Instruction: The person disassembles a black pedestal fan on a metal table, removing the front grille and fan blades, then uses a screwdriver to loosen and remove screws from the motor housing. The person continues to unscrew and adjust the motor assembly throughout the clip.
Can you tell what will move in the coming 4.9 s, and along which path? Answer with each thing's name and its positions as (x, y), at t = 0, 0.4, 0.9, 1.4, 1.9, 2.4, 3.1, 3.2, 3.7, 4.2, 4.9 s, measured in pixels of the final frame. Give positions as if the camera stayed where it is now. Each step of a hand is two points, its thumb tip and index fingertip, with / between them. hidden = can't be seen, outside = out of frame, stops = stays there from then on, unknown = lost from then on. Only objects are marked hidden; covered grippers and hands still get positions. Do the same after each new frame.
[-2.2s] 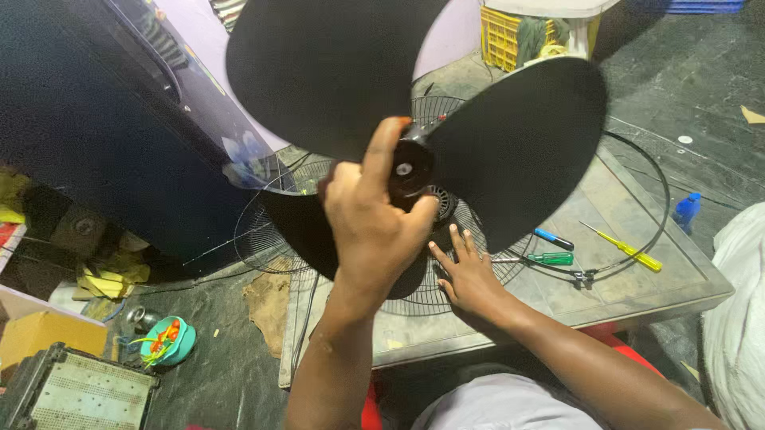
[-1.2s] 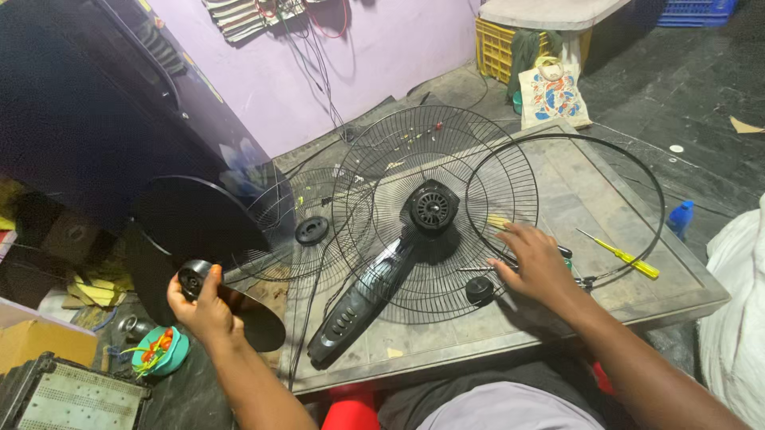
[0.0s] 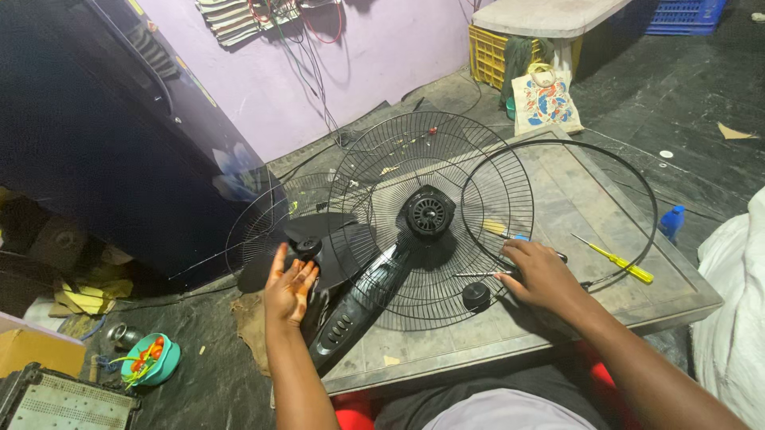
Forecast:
black three-blade fan propeller: (307, 248) (312, 232) stops
round black blade cap: (476, 296) (476, 296) (475, 294) (553, 221) (560, 241) (558, 242) (557, 242) (557, 242) (557, 242) (557, 242) hidden
left hand: (295, 266)/(283, 248) (326, 259)/(317, 250) (380, 269)/(347, 252) (379, 273)/(340, 258) (378, 273)/(341, 259) (376, 274)/(341, 258) (376, 271)/(339, 257) (376, 269)/(340, 255) (374, 272)/(338, 257) (364, 278)/(337, 257) (361, 277)/(341, 253)
right hand: (498, 276)/(503, 250) (484, 314)/(487, 278) (465, 305)/(476, 280) (541, 233)/(563, 210) (550, 251)/(570, 231) (557, 251)/(562, 236) (482, 240)/(500, 215) (441, 253)/(461, 203) (407, 235)/(425, 190) (416, 239)/(413, 191) (431, 238)/(414, 189)

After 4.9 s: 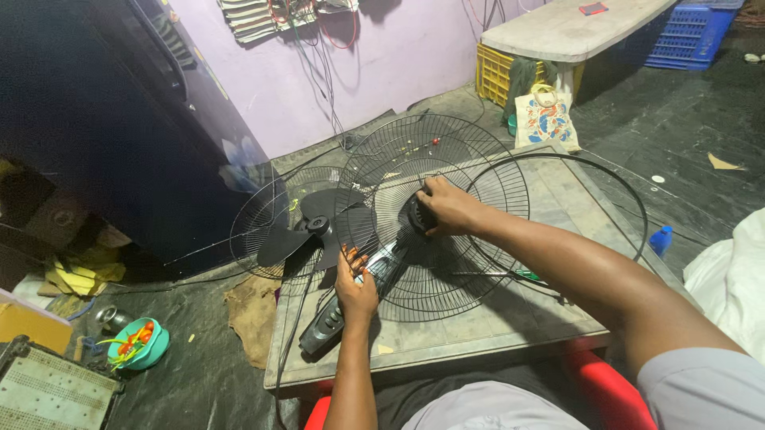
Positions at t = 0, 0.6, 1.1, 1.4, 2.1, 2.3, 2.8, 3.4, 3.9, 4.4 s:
black wire rear fan grille: (432, 216) (432, 217) (433, 216) (433, 214) (434, 217) (433, 217) (433, 218) (435, 218) (440, 221) (450, 234)
black plastic lock ring: (427, 211) (427, 215) (423, 213) (424, 212) (425, 212) (426, 210) (426, 210) (426, 211) (429, 216) (438, 228)
right hand: (433, 238)/(420, 190) (448, 233)/(423, 209) (434, 244)/(407, 201) (427, 236)/(410, 200) (422, 237)/(425, 199) (433, 235)/(409, 233) (431, 223)/(411, 201) (434, 228)/(410, 205) (429, 243)/(427, 194) (455, 248)/(420, 239)

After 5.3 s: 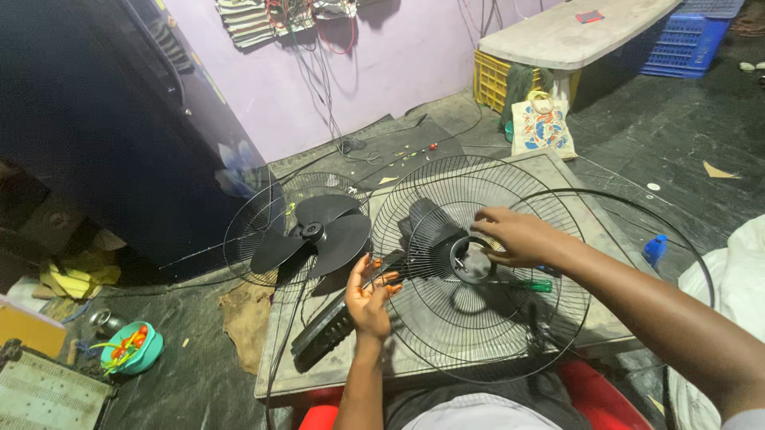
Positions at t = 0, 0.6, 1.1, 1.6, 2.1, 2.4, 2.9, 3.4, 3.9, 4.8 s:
black wire rear fan grille: (475, 260) (398, 228) (328, 229) (305, 239) (307, 222) (311, 223) (306, 225) stops
large thin black rim hoop: (616, 281) (686, 332) (738, 369) (739, 367) (739, 369) (744, 371) (738, 371) (735, 369) (707, 143) (304, 225)
black plastic lock ring: (473, 259) (308, 197) stops
left hand: (383, 286)/(368, 255) (329, 289)/(311, 274) (275, 296)/(257, 297) (274, 290)/(258, 303) (284, 285)/(271, 285) (288, 280)/(281, 281) (306, 280)/(297, 281) (306, 278)/(298, 279) (306, 279)/(298, 280) (304, 289)/(299, 282)
right hand: (485, 256)/(473, 229) (586, 277)/(595, 251) (649, 292)/(666, 305) (634, 298)/(655, 310) (657, 298)/(668, 310) (671, 306)/(680, 317) (619, 307)/(628, 314) (624, 296)/(631, 299) (640, 250)/(648, 250) (345, 254)/(336, 243)

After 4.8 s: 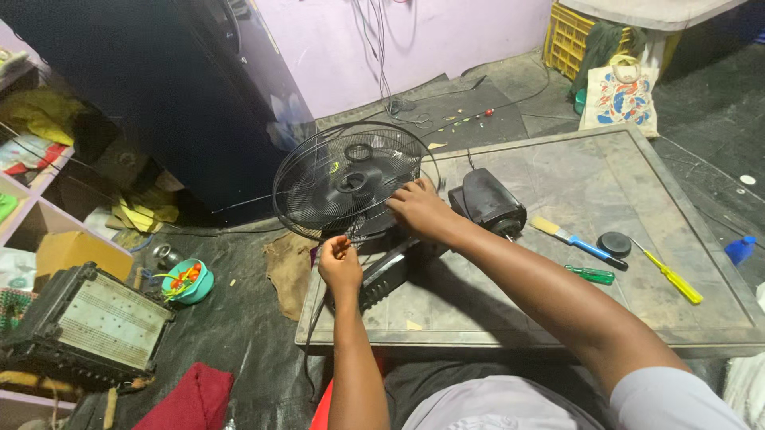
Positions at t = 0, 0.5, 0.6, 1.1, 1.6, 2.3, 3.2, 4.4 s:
green-handled screwdriver: (574, 271) (574, 271) (574, 271) (562, 274) (574, 269) (544, 283) (535, 282) (527, 284)
left hand: (349, 246)/(344, 239) (351, 244)/(345, 239) (356, 240)/(347, 237) (485, 246)/(475, 227) (485, 248)/(458, 214) (486, 249)/(458, 220) (486, 251)/(460, 223) (497, 255)/(459, 220)
right hand: (395, 217)/(387, 205) (513, 226)/(518, 213) (544, 235)/(547, 221) (586, 295)/(584, 280) (591, 281)/(594, 270) (554, 302)/(552, 282) (539, 306)/(543, 294) (540, 319)/(530, 279)

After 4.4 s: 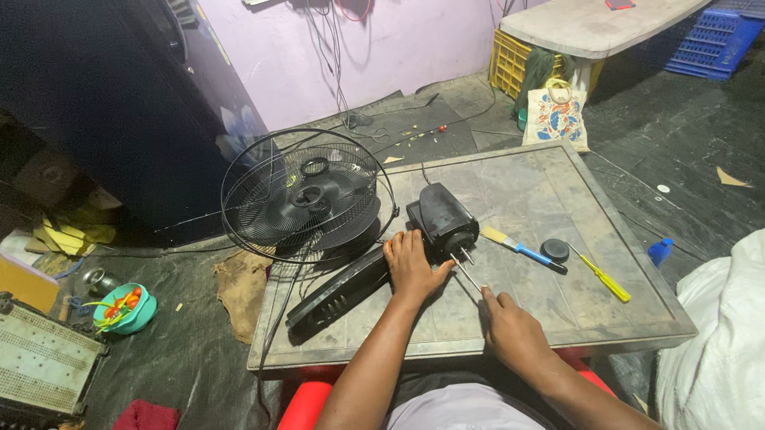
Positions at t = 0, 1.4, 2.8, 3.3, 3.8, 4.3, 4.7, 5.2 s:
green-handled screwdriver: (482, 290) (485, 295) (489, 287) (495, 289) (498, 293) (499, 294) (494, 288) (500, 292)
right hand: (495, 324)/(484, 286) (484, 296)/(472, 303) (488, 297)/(495, 292) (519, 288)/(503, 284) (506, 296)/(509, 289) (513, 290)/(501, 295) (502, 311)/(497, 289) (506, 296)/(509, 290)

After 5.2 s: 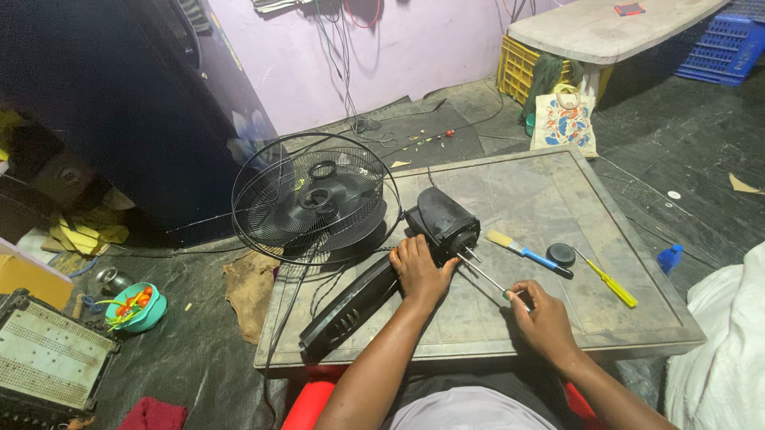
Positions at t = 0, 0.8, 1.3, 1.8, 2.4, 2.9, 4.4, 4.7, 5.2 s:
green-handled screwdriver: (506, 293) (503, 290) (500, 297) (496, 301) (495, 295) (499, 299) (498, 298) (490, 287) (494, 291)
right hand: (512, 297)/(515, 292) (506, 311)/(508, 298) (506, 297)/(494, 308) (504, 296)/(489, 301) (500, 311)/(497, 289) (502, 300)/(488, 298) (502, 299)/(494, 297) (496, 307)/(499, 293) (494, 306)/(499, 296)

